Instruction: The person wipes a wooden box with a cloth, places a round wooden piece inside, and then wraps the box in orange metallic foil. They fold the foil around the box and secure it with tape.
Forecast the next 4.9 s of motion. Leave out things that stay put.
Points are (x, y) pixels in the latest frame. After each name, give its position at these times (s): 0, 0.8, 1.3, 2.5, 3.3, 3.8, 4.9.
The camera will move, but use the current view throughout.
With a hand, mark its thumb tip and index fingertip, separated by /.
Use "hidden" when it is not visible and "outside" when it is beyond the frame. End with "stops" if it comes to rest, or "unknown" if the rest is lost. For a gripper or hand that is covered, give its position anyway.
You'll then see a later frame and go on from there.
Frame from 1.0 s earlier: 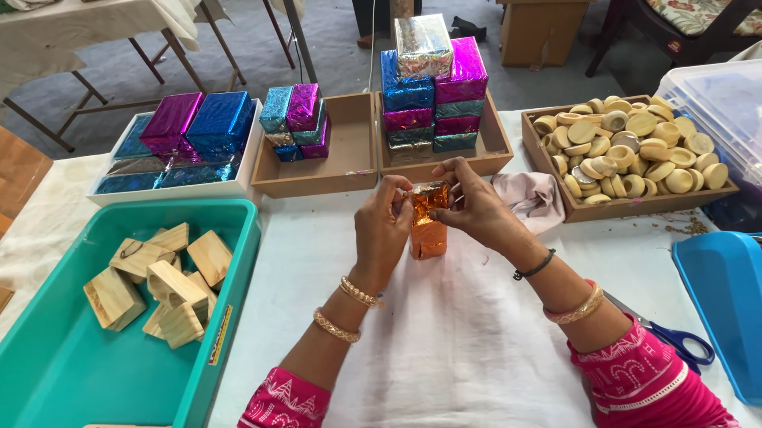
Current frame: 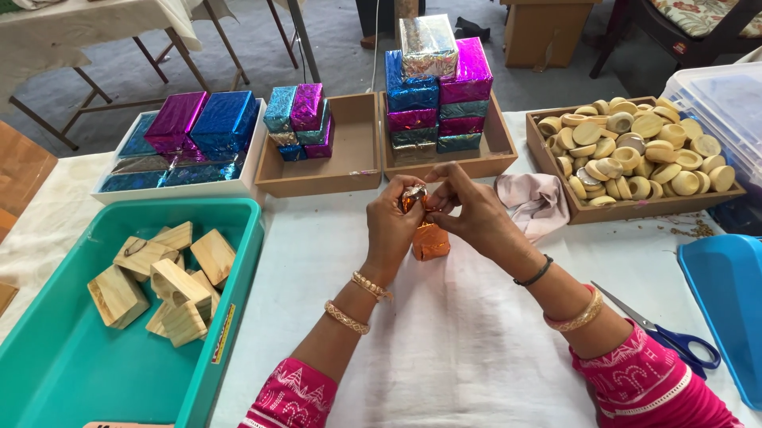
left hand: (423, 197)/(422, 186) (414, 219)/(398, 219) (416, 218)/(412, 212) (430, 234)/(432, 213) stops
right hand: (428, 217)/(432, 179) (427, 216)/(419, 206) (427, 216)/(425, 192) (436, 214)/(434, 184) (435, 195)/(436, 193) (438, 201)/(435, 192) (434, 205)/(430, 196)

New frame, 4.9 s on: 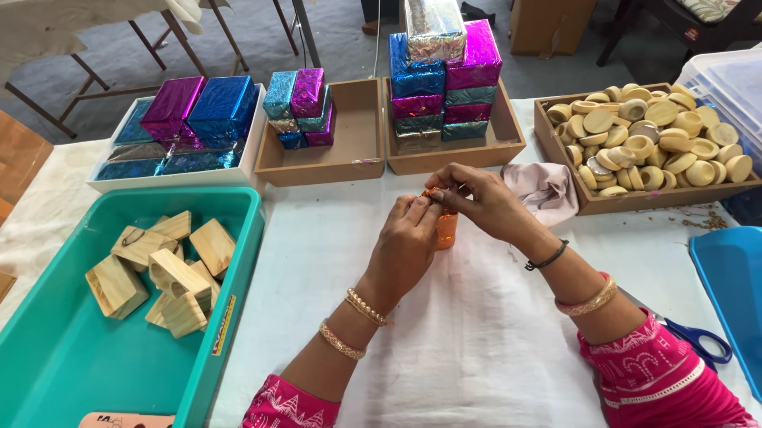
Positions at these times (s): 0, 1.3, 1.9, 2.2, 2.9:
right hand: (437, 194)/(433, 185) (438, 190)/(432, 187) (445, 180)/(444, 178) (444, 195)/(435, 177) (438, 187)/(436, 184)

